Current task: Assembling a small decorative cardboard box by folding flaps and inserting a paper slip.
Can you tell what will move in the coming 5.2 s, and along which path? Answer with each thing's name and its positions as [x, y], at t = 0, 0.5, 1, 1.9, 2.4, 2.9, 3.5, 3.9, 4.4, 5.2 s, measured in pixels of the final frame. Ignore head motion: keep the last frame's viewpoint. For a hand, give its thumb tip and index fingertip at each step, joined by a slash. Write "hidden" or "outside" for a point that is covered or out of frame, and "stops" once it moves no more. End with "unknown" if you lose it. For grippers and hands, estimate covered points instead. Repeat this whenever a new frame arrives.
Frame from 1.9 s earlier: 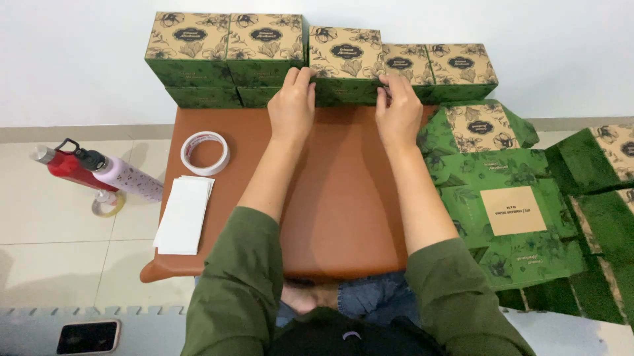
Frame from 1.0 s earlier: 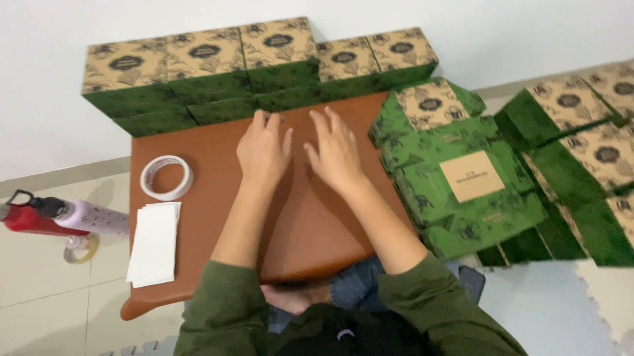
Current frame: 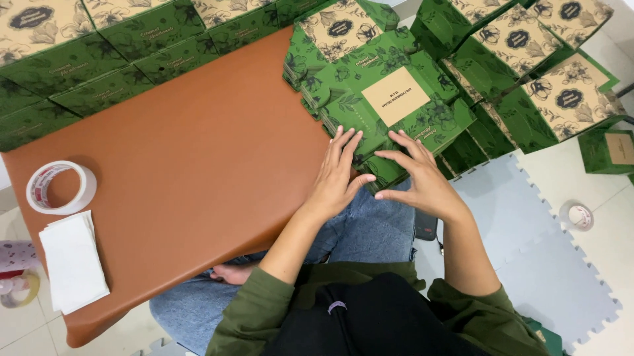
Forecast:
green floral fold-up cardboard box: [384, 86] [384, 89] [349, 57] [216, 166] [219, 165] [241, 191] [245, 178] [244, 179] [246, 171] [244, 180]
left hand: [375, 177]/[360, 133] [372, 181]/[351, 131] [345, 240]/[307, 193] [193, 251]/[189, 249] [183, 252]/[146, 232] [185, 290]/[189, 280] [172, 223]/[148, 220] [163, 226]/[149, 218] [162, 191]/[101, 175] [231, 201]/[195, 183]
right hand: [376, 198]/[377, 155] [434, 153]/[416, 128] [429, 123]/[423, 145] [221, 274]/[193, 251] [272, 231]/[257, 183] [333, 203]/[311, 199] [274, 171]/[250, 154] [206, 237]/[169, 221] [263, 193]/[265, 161] [249, 206]/[252, 153]

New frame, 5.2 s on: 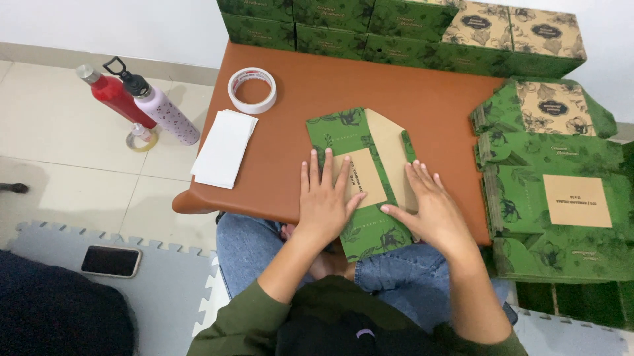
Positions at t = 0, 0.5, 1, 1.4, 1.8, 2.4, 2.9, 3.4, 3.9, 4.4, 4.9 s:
green floral fold-up cardboard box: [363, 180] [363, 184] [407, 175] [351, 189] [345, 191] [340, 188] [376, 131] [376, 136] [376, 137] [384, 129] [382, 131]
left hand: [366, 194]/[347, 160] [360, 196]/[376, 170] [366, 198]/[388, 187] [328, 235]/[338, 223] [324, 237]/[333, 225] [339, 234]/[347, 221] [391, 192]/[399, 150] [355, 200]/[359, 197] [348, 218]/[352, 213] [387, 219]/[374, 182] [393, 212]/[387, 158]
right hand: [383, 209]/[410, 168] [411, 183]/[420, 152] [480, 160]/[482, 141] [357, 235]/[361, 182] [356, 184]/[367, 150] [382, 204]/[381, 150] [419, 120]/[425, 91] [429, 218]/[423, 209] [420, 230]/[420, 205] [409, 210]/[406, 196] [409, 213]/[401, 185]

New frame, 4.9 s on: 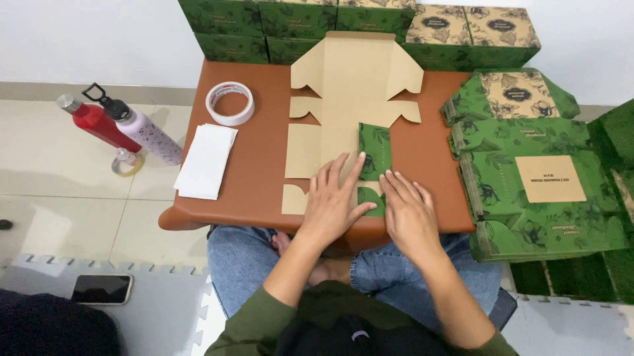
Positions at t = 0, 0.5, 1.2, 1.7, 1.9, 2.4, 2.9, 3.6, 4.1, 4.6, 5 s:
green floral fold-up cardboard box: [355, 129] [352, 129] [348, 127] [351, 134] [359, 136] [368, 129] [360, 135] [351, 157] stops
left hand: [374, 205]/[362, 153] [377, 204]/[361, 165] [375, 203]/[361, 166] [338, 227]/[304, 184] [319, 232]/[283, 198] [333, 229]/[311, 206] [339, 216]/[341, 192] [330, 242]/[307, 212] [334, 229]/[329, 195] [332, 172]/[311, 161] [331, 172]/[320, 146]
right hand: [391, 205]/[381, 179] [381, 143]/[375, 122] [378, 136]/[375, 118] [364, 233]/[376, 199] [371, 232]/[386, 198] [371, 226]/[386, 194] [360, 230]/[379, 199] [372, 247]/[360, 221] stops

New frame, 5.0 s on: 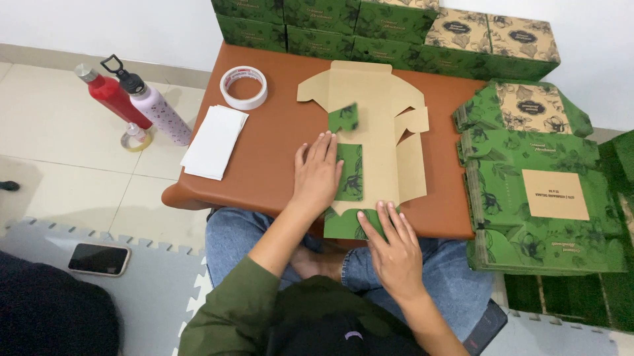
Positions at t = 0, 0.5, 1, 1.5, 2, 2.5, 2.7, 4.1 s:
green floral fold-up cardboard box: [363, 150] [361, 151] [372, 144] [373, 145] [374, 150] [384, 155] [354, 145] [339, 141]
left hand: [340, 163]/[331, 136] [338, 136]/[334, 123] [350, 106]/[346, 90] [352, 103]/[353, 81] [352, 102]/[360, 82] [334, 117]/[329, 103] [299, 138]/[290, 130] [374, 184]/[375, 188]
right hand: [369, 240]/[361, 213] [369, 239]/[359, 214] [461, 158]/[462, 137] [390, 113]/[401, 94] [371, 81]/[384, 76] [460, 92]/[449, 80] [478, 189]/[469, 147] [396, 193]/[396, 202]

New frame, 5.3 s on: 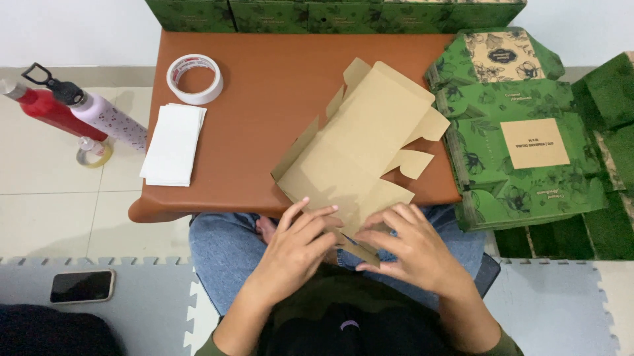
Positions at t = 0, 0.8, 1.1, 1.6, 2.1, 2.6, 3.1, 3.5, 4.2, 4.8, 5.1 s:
green floral fold-up cardboard box: [357, 153] [344, 139] [343, 136] [342, 135] [342, 134] [337, 127] [323, 126] [333, 127] [329, 129] [331, 129] [335, 120]
left hand: [332, 247]/[334, 244] [313, 210]/[306, 211] [321, 204]/[324, 195] [316, 195]/[316, 187] [311, 193]/[311, 187] [313, 194]/[312, 188] [297, 198]/[288, 166] [325, 215]/[330, 193] [322, 175]/[326, 181] [333, 179]/[337, 187] [314, 165]/[328, 154]
right hand: [360, 269]/[359, 238] [344, 192]/[343, 190] [347, 186]/[340, 187] [401, 191]/[386, 162] [366, 167]/[363, 171] [347, 172]/[340, 177] [368, 144]/[359, 143] [354, 199]/[346, 182] [356, 190]/[346, 184] [357, 189]/[348, 182] [329, 215]/[327, 177]

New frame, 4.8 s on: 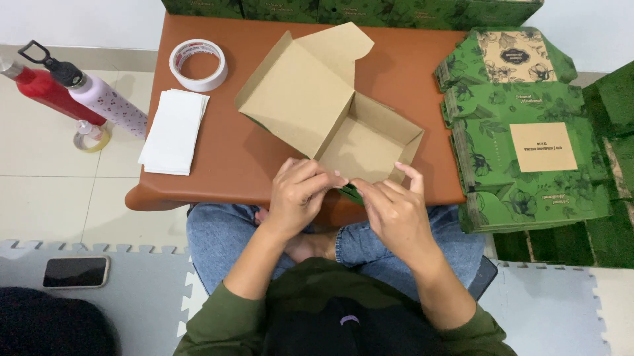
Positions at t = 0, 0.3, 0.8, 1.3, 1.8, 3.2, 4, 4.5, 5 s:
green floral fold-up cardboard box: [339, 126] [343, 116] [363, 108] [352, 106] [352, 106] [352, 106] [368, 101] [365, 130] [367, 133]
white paper slip: [174, 132] [174, 132] [174, 132] [174, 132] [159, 140] [352, 120] [367, 132] stops
left hand: [339, 176]/[343, 185] [320, 161]/[336, 151] [332, 165]/[325, 165] [159, 196]/[151, 183] [165, 193]/[159, 177] [321, 113]/[326, 116] [310, 69]/[290, 23] [309, 133]/[309, 93] [319, 142]/[303, 89]
right hand: [363, 188]/[354, 180] [333, 212]/[333, 174] [391, 169]/[379, 159] [181, 181]/[170, 176] [165, 156]/[162, 156] [377, 108]/[371, 112] [427, 91]/[437, 58] [419, 129]/[417, 91] [412, 145]/[417, 100]

